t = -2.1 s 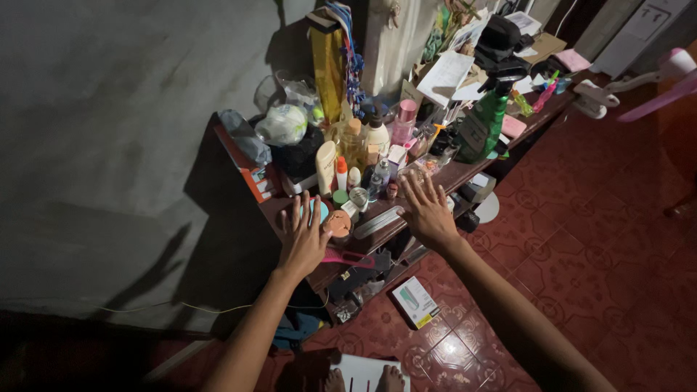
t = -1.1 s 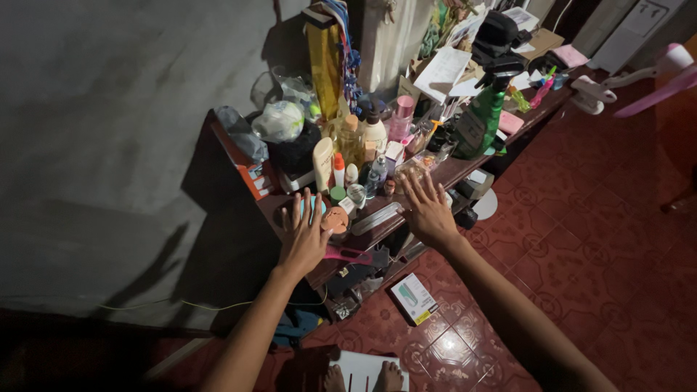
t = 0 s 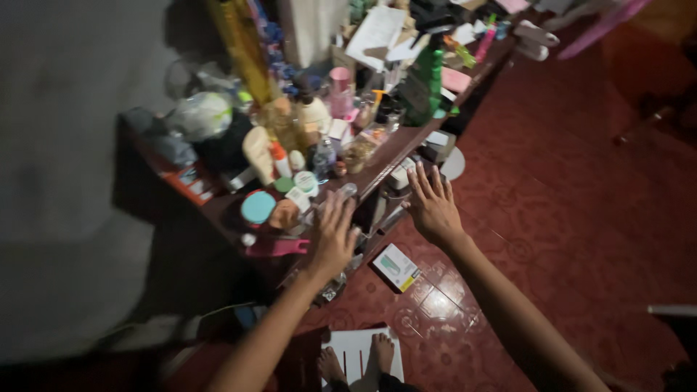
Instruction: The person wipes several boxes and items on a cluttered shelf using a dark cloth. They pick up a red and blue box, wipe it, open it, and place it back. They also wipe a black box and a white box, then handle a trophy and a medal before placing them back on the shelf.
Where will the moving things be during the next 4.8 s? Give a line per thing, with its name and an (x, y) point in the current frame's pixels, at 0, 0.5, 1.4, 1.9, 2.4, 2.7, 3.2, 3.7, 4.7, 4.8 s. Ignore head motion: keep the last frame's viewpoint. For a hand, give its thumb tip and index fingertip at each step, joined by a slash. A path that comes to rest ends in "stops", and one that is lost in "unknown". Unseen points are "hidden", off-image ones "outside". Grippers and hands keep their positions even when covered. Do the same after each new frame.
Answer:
dark gray cloth: (307, 247) (307, 247) (223, 256) (205, 297) (322, 325) (271, 334) (347, 247) (227, 236) (358, 148) (380, 141)
blue-gray zip pouch: (161, 142) (161, 142) (161, 142) (161, 142) (161, 142) (161, 142) (151, 144) (148, 139) (361, 209) (364, 198)
left hand: (357, 228)/(351, 198) (339, 263)/(335, 246) (275, 250)/(265, 237) (338, 278)/(331, 268) (338, 291)/(337, 271) (290, 261)/(294, 256) (160, 140)/(150, 154) (169, 134)/(156, 136) (352, 181)/(343, 170) (351, 179)/(348, 164)
right hand: (404, 205)/(411, 171) (406, 232)/(415, 199) (370, 276)/(361, 255) (359, 276)/(349, 253) (438, 254)/(431, 239) (439, 240)/(426, 234) (432, 193)/(416, 195) (369, 189)/(355, 177) (372, 100)/(365, 103) (391, 111)/(376, 111)

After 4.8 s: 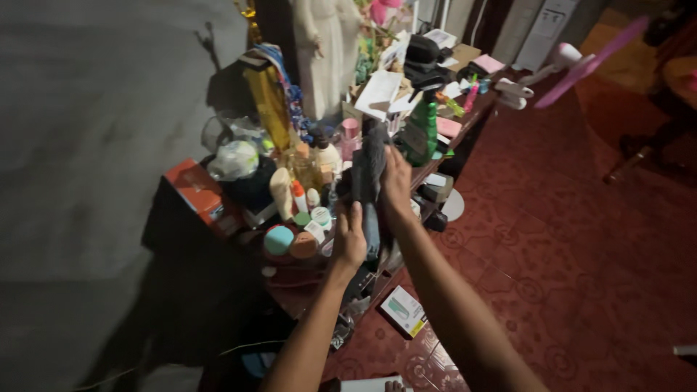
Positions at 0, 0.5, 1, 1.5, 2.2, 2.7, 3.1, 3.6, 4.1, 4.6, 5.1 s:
dark gray cloth: (376, 161) (401, 190) (391, 198) (386, 195) (386, 244) (354, 265) (341, 289) (382, 274) (372, 282) (365, 274) (364, 262)
blue-gray zip pouch: (366, 216) (389, 220) (377, 203) (367, 190) (356, 199) (304, 233) (258, 271) (268, 314) (256, 311) (269, 300) (278, 287)
left hand: (355, 204)/(352, 193) (366, 215)/(389, 219) (375, 210)/(384, 207) (361, 189)/(369, 183) (333, 182)/(331, 183) (290, 219)/(291, 222) (226, 259)/(245, 257) (251, 306)/(242, 312) (249, 293)/(234, 298) (277, 288)/(241, 299) (291, 281)/(249, 289)
right hand: (387, 148)/(375, 149) (392, 181)/(403, 172) (390, 202)/(399, 189) (382, 212)/(389, 186) (388, 232)/(397, 213) (363, 260)/(357, 243) (347, 290)/(342, 279) (379, 264)/(377, 251) (369, 272)/(371, 253) (362, 264)/(363, 247) (362, 255)/(362, 236)

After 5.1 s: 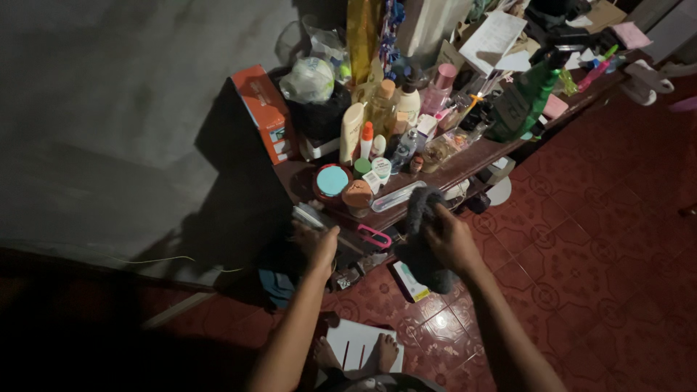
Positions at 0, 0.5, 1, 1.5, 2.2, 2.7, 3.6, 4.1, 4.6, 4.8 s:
dark gray cloth: (425, 234) (431, 231) (449, 234) (509, 186) (511, 177) (486, 238) (569, 229) (531, 249) (537, 289) (540, 304)
orange and blue Solar Light box: (265, 115) (265, 115) (261, 107) (180, 131) (424, 222) (539, 224) (504, 276) (516, 244) (502, 255) (495, 254)
left hand: (337, 226)/(293, 220) (295, 162)/(244, 152) (292, 134)/(250, 130) (204, 172)/(155, 165) (403, 259)/(361, 204) (484, 273)/(467, 231) (504, 271)/(483, 241) (499, 260)/(482, 228) (468, 230)/(471, 215) (466, 223)/(463, 208)
right hand: (426, 226)/(430, 206) (431, 220)/(437, 204) (459, 227)/(463, 205) (526, 192)/(522, 174) (530, 182)/(517, 161) (495, 269)/(484, 249) (570, 236)/(570, 229) (529, 252)/(544, 246) (532, 258)/(528, 237) (530, 262)/(523, 243)

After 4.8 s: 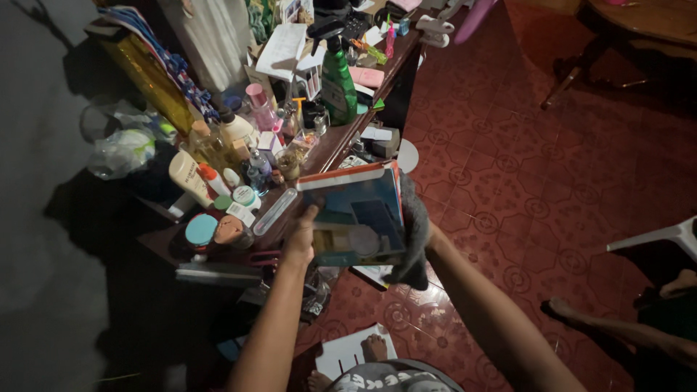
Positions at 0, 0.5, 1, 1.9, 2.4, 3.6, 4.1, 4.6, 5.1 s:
dark gray cloth: (414, 234) (379, 211) (374, 200) (357, 213) (364, 186) (398, 216) (403, 185) (381, 159) (415, 184)
orange and blue Solar Light box: (354, 216) (342, 189) (336, 182) (338, 182) (321, 191) (350, 185) (345, 186) (354, 189) (368, 203)
left hand: (317, 204)/(315, 192) (357, 209)/(344, 191) (355, 209)/(327, 195) (326, 199)/(315, 202) (327, 206)/(312, 200) (361, 217)/(321, 200) (347, 217)/(315, 198) (375, 234)/(344, 198) (384, 237)/(358, 213)
right hand: (388, 206)/(380, 193) (378, 218)/(373, 204) (364, 210)/(358, 207) (362, 243)/(355, 220) (357, 176)/(360, 165) (398, 178)/(384, 181) (402, 165)/(404, 171) (377, 163)/(373, 152) (401, 195)/(406, 186)

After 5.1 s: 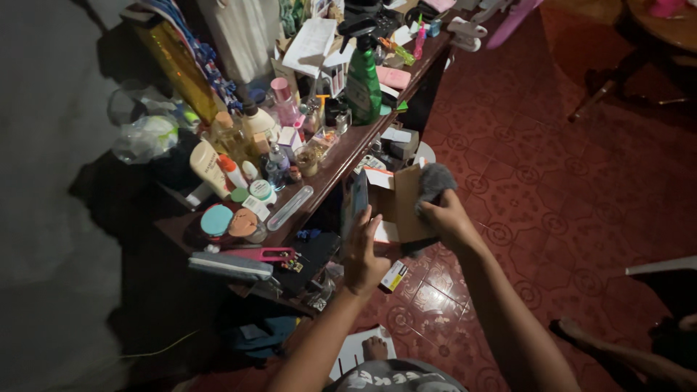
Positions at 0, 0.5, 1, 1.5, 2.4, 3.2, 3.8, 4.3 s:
dark gray cloth: (436, 191) (472, 196) (460, 190) (448, 193) (440, 189) (393, 207) (395, 218) (410, 211)
orange and blue Solar Light box: (387, 207) (417, 204) (406, 201) (402, 221) (397, 217) (394, 266) (403, 279) (410, 274)
left hand: (400, 243)/(377, 217) (398, 254)/(400, 242) (390, 249)/(391, 243) (374, 225)/(342, 187) (354, 200)/(352, 190) (395, 224)/(389, 207) (375, 238)/(376, 239) (379, 237)/(378, 236)
right hand: (421, 201)/(426, 192) (457, 217)/(463, 193) (446, 210)/(452, 186) (446, 216)/(440, 198) (436, 216)/(432, 194) (407, 233)/(398, 207) (410, 228)/(417, 232) (428, 217)/(419, 206)

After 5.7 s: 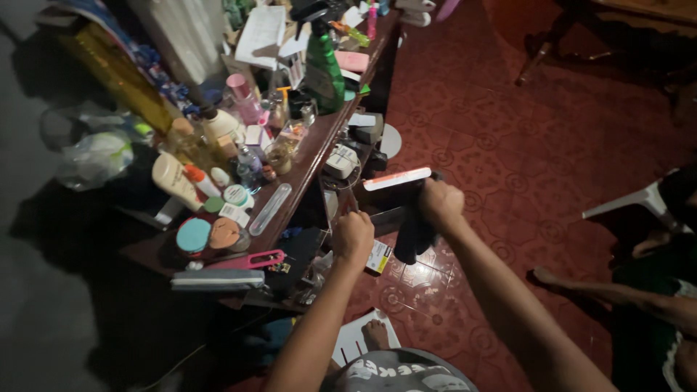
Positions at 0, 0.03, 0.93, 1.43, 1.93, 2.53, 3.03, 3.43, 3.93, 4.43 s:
dark gray cloth: (416, 229) (417, 228) (418, 177) (407, 230) (411, 221) (390, 153) (396, 136) (269, 157) hidden hidden
orange and blue Solar Light box: (390, 201) (388, 202) (363, 189) (366, 197) (361, 191) (356, 199) (350, 199) (279, 262) (83, 391) (6, 388)
left hand: (362, 210)/(360, 224) (360, 210)/(359, 224) (321, 199)/(321, 209) (315, 199)/(310, 210) (343, 199)/(299, 163) (353, 212)/(314, 178) (338, 226)/(312, 190) (250, 310)/(200, 250) outside outside
right hand: (426, 188)/(429, 192) (428, 186)/(430, 191) (432, 171)/(421, 179) (403, 191)/(389, 192) (408, 175)/(400, 184) (390, 160)/(378, 144) (392, 111)/(385, 117) (297, 162)/(293, 158) (24, 323)/(1, 332) (110, 119)/(113, 100)

